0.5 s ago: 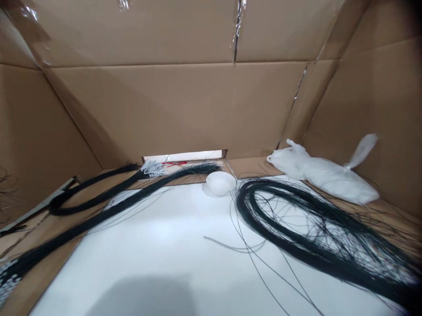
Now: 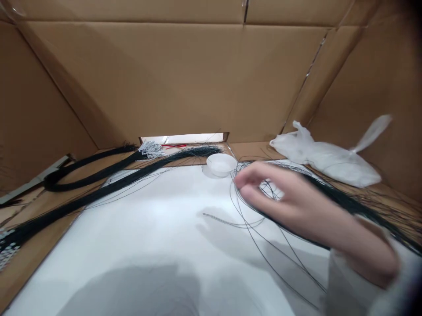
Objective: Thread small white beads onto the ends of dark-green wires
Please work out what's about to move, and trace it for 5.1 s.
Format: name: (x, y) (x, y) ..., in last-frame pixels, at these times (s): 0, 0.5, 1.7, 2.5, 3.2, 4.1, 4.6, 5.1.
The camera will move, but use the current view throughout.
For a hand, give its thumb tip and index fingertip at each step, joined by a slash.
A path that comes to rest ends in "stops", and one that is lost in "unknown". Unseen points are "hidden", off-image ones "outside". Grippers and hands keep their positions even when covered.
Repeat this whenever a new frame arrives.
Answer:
few dark-green wires with beaded ends: (226, 223) (208, 217) (208, 207) (207, 210) (207, 214) (213, 200) (211, 205) (212, 210)

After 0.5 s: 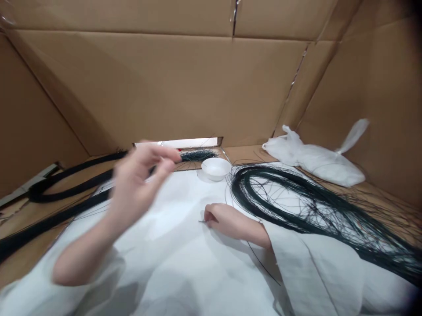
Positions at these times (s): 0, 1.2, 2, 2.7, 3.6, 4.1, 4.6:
few dark-green wires with beaded ends: (205, 222) (205, 212) (204, 215) (204, 219) (210, 204) (207, 210) (208, 215)
right hand: (212, 222)/(207, 223) (204, 213)/(205, 216) (206, 217)/(205, 216) (205, 218)/(205, 218) (212, 205)/(212, 204) (208, 208)/(210, 211) (209, 213)/(209, 214)

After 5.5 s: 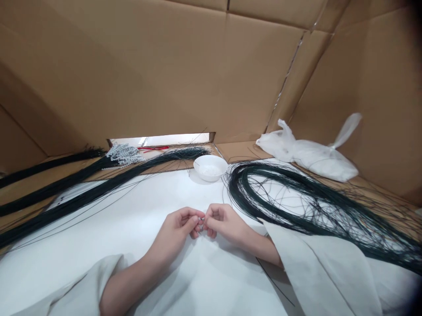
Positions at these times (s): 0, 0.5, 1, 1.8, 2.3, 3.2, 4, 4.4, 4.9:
left hand: (202, 217)/(206, 218) (201, 217)/(205, 218) (202, 217)/(203, 218) (199, 218)/(201, 220) (196, 218)/(197, 211) (204, 196)/(207, 199) (200, 215)/(203, 215) stops
right hand: (205, 223)/(206, 224) (205, 223)/(207, 224) (205, 222)/(206, 224) (205, 224)/(206, 225) (200, 222)/(200, 223) (206, 212)/(209, 217) (205, 221)/(205, 223) stops

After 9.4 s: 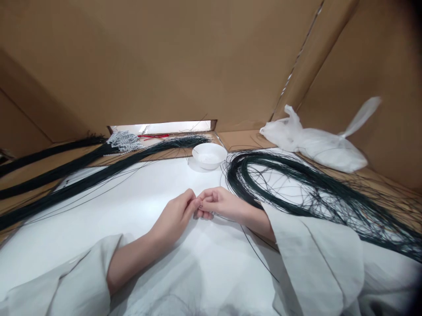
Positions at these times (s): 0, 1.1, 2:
left hand: (198, 199)/(194, 210) (195, 199)/(191, 211) (182, 195)/(180, 207)
right hand: (197, 205)/(196, 209) (199, 207)/(197, 204) (203, 201)/(205, 206)

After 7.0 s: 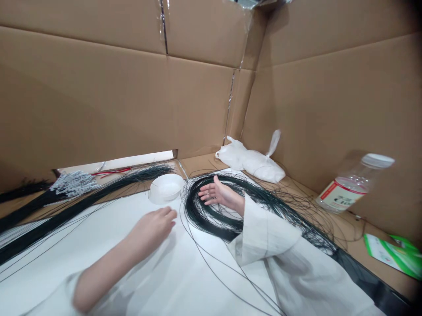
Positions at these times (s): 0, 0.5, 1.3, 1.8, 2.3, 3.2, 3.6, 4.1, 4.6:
few plain dark-green wire strands: hidden hidden (187, 212) (193, 216) (187, 210) (188, 208) (190, 214) (195, 218) (194, 218)
left hand: (172, 220)/(172, 225) (195, 217)/(198, 219) (182, 214)/(186, 213) (191, 217)/(195, 216) (185, 212)/(187, 213) (184, 212)/(187, 211) (186, 215)/(188, 217) (192, 220)/(194, 220) (190, 220)/(193, 220)
right hand: (214, 176)/(204, 191) (212, 179)/(202, 195) (214, 178)/(201, 195) (213, 179)/(201, 196) (202, 194)/(197, 204) (203, 202)/(202, 207) (212, 193)/(211, 196) (218, 210)/(209, 216) (209, 220)/(203, 225)

